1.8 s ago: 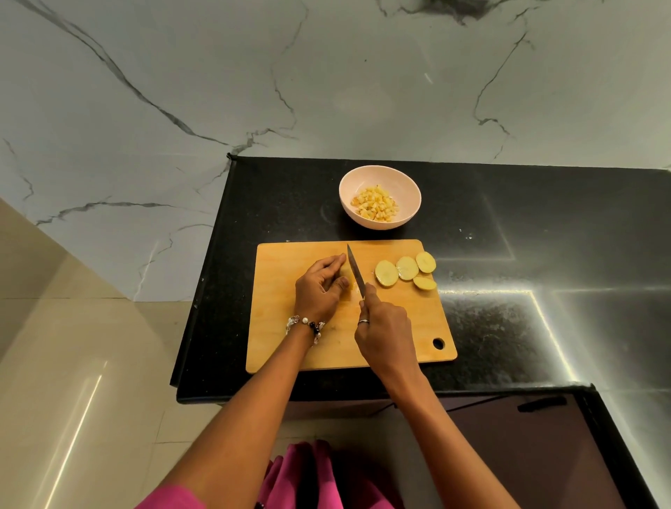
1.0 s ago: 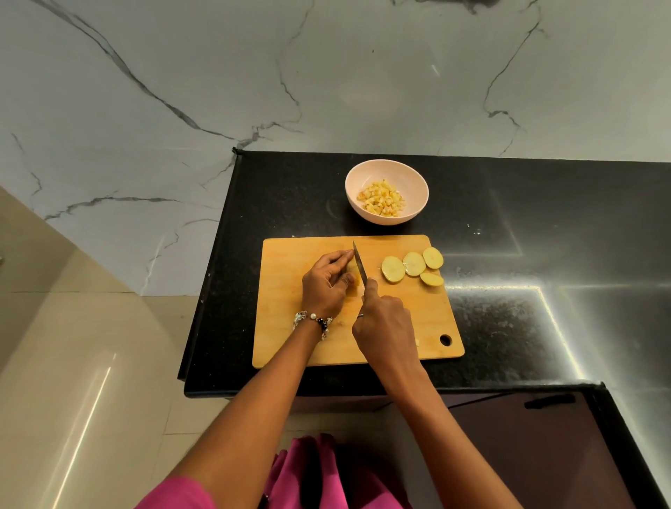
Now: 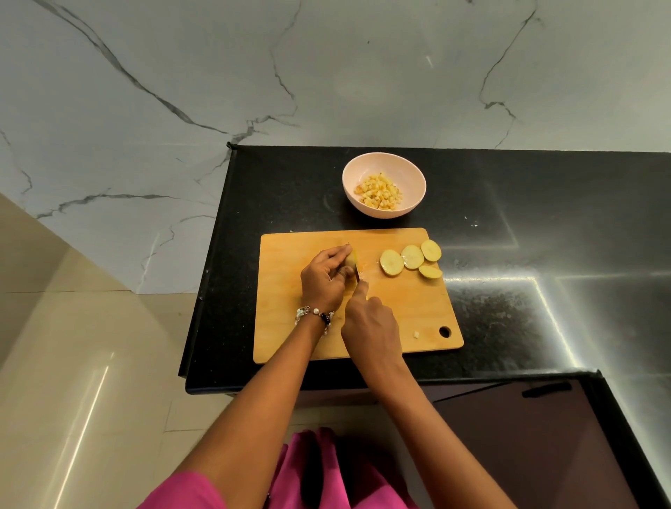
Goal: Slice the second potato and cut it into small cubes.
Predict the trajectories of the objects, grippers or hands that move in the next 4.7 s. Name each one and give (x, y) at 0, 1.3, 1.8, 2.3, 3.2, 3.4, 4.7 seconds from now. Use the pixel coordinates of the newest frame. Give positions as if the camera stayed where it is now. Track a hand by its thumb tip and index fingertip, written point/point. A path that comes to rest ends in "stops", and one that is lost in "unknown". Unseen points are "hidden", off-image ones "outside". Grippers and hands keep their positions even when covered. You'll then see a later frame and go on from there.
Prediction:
small kitchen knife: (356, 273) (368, 276) (378, 268) (367, 278) (359, 271) (357, 270) (351, 271)
left hand: (345, 268)/(345, 245) (350, 260)/(343, 240) (334, 263)/(353, 258) (357, 283)/(347, 249) (346, 279)/(339, 249) stops
right hand: (363, 300)/(369, 268) (384, 306)/(381, 272) (387, 292)/(387, 269) (375, 303)/(378, 280) (364, 298)/(368, 270) (364, 299)/(365, 268) (364, 304)/(361, 267)

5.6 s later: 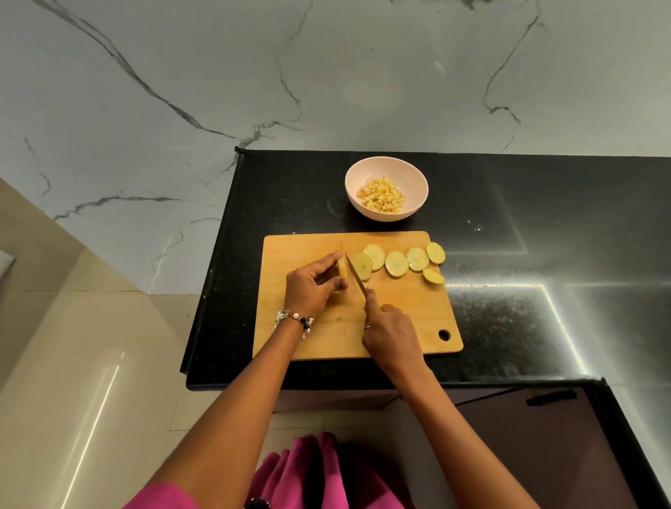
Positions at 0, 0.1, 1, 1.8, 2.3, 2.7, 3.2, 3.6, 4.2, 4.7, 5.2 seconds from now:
small kitchen knife: (358, 278) (360, 274) (351, 270) (349, 271) (350, 272) (351, 271) (350, 271) (347, 266) (348, 272) (346, 271) (345, 281)
right hand: (372, 311)/(371, 277) (370, 305)/(372, 275) (359, 307)/(360, 271) (357, 304)/(355, 271) (359, 305)/(359, 272) (361, 307)/(362, 272) (361, 307)/(361, 269) (360, 301)/(359, 266) (359, 306)/(356, 272) (357, 300)/(356, 269) (357, 308)/(356, 276)

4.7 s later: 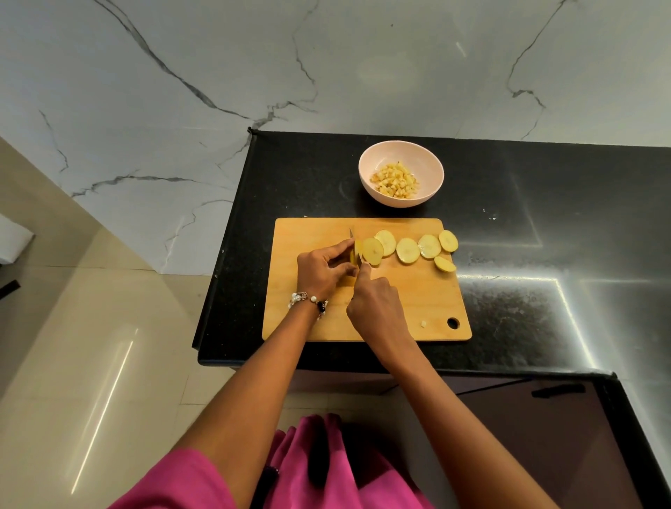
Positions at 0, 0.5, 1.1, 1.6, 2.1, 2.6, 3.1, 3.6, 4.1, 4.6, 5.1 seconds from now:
small kitchen knife: (358, 255) (356, 265) (358, 276) (365, 264) (343, 273) (340, 276) (337, 270) (339, 291) (330, 267) (340, 291) (365, 276)
potato piece: (352, 255) (349, 256) (344, 251) (334, 267) (331, 268) (330, 267) (331, 270) (332, 269) (330, 270) (332, 269) (339, 264)
left hand: (353, 264)/(347, 239) (351, 270)/(349, 239) (353, 257)/(341, 237) (337, 272)/(322, 259) (339, 274)/(325, 250) (339, 277)/(326, 254) (329, 276)/(323, 253) (333, 275)/(323, 254) (327, 273)/(320, 255) (327, 271)/(320, 255) (344, 269)/(332, 252)
right hand: (367, 284)/(367, 253) (366, 292)/(367, 260) (370, 307)/(371, 272) (372, 294)/(374, 269) (354, 301)/(356, 271) (352, 324)/(353, 288) (349, 303)/(350, 268) (350, 340)/(352, 296) (343, 302)/(342, 266) (351, 325)/(353, 288) (372, 306)/(373, 279)

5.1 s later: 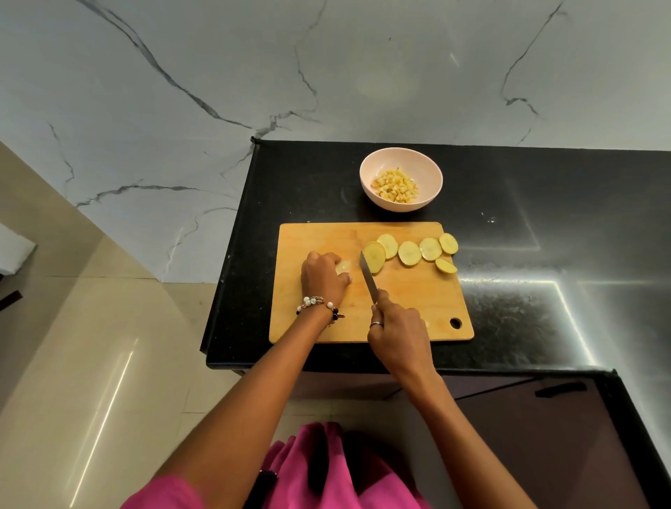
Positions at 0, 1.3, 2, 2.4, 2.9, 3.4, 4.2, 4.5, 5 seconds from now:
small kitchen knife: (369, 278) (349, 264) (346, 268) (348, 277) (344, 286) (338, 273) (326, 280) (345, 281) (356, 290)
potato piece: (343, 268) (342, 267) (336, 268) (335, 271) (334, 273) (340, 272) (339, 272) (352, 274) (377, 282)
left hand: (347, 272)/(335, 256) (343, 268)/(340, 254) (342, 274)/(333, 247) (334, 276)/(330, 246) (337, 274)/(328, 245) (334, 272)/(318, 242) (296, 255)/(300, 246) (305, 254)/(309, 246) (335, 244)/(338, 237)
right hand: (376, 307)/(377, 280) (365, 304)/(363, 268) (361, 304)/(359, 268) (363, 313)/(363, 276) (362, 328)/(358, 286) (353, 307)/(350, 272) (332, 318)/(339, 281) (343, 324)/(358, 288) (365, 336)/(372, 294)

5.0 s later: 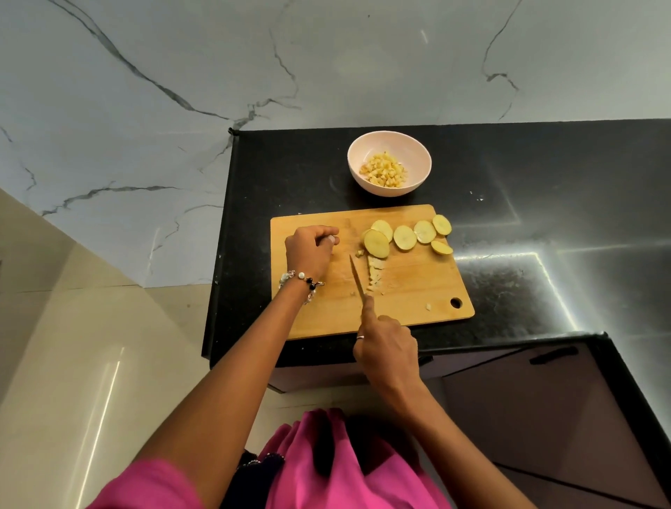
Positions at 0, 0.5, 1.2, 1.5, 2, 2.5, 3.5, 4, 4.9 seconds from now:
small kitchen knife: (358, 279) (362, 286) (365, 268) (389, 267) (369, 279) (387, 277) (402, 270) (372, 263) (362, 268)
potato piece: (375, 272) (375, 272) (375, 272) (395, 265) (408, 271) stops
round potato slice: (376, 244) (380, 242) (364, 221) (361, 224) (358, 224) (361, 225) (369, 235) (345, 253) (349, 264)
left hand: (330, 235)/(333, 227) (385, 246)/(367, 227) (360, 218)/(353, 218) (352, 221)/(348, 222) (358, 232)/(346, 215) (372, 229)/(346, 217) (379, 238)/(363, 241) (346, 261)/(352, 235) (354, 273)/(341, 238)
right hand: (370, 325)/(374, 282) (373, 324)/(374, 285) (380, 312)/(382, 272) (399, 312)/(408, 273) (381, 321)/(386, 282) (400, 316)/(401, 282) (414, 310)/(417, 284) (386, 283)/(384, 257) (370, 300)/(374, 267)

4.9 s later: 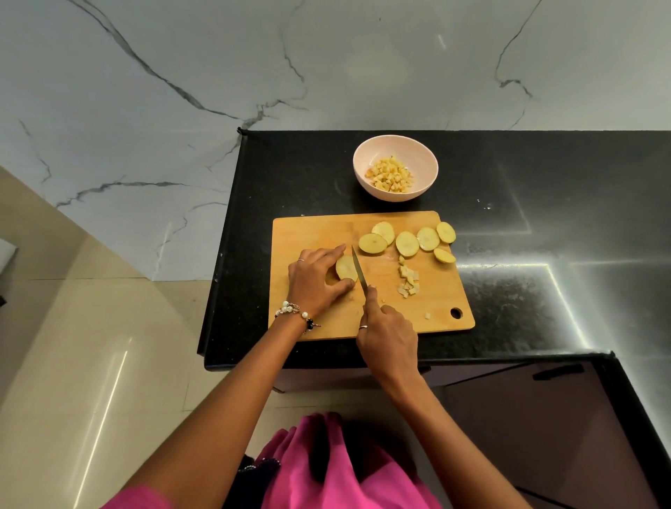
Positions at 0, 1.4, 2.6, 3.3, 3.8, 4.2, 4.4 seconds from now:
small kitchen knife: (361, 273) (354, 274) (354, 278) (349, 287) (343, 273) (339, 268) (345, 288)
left hand: (354, 277)/(342, 242) (353, 279)/(340, 248) (345, 280)/(333, 244) (342, 275)/(326, 239) stops
right hand: (368, 307)/(374, 273) (366, 319)/(368, 279) (365, 313)/(366, 275) (362, 327)/(363, 287) (355, 305)/(356, 270) (352, 306)/(353, 269) (358, 329)/(356, 287)

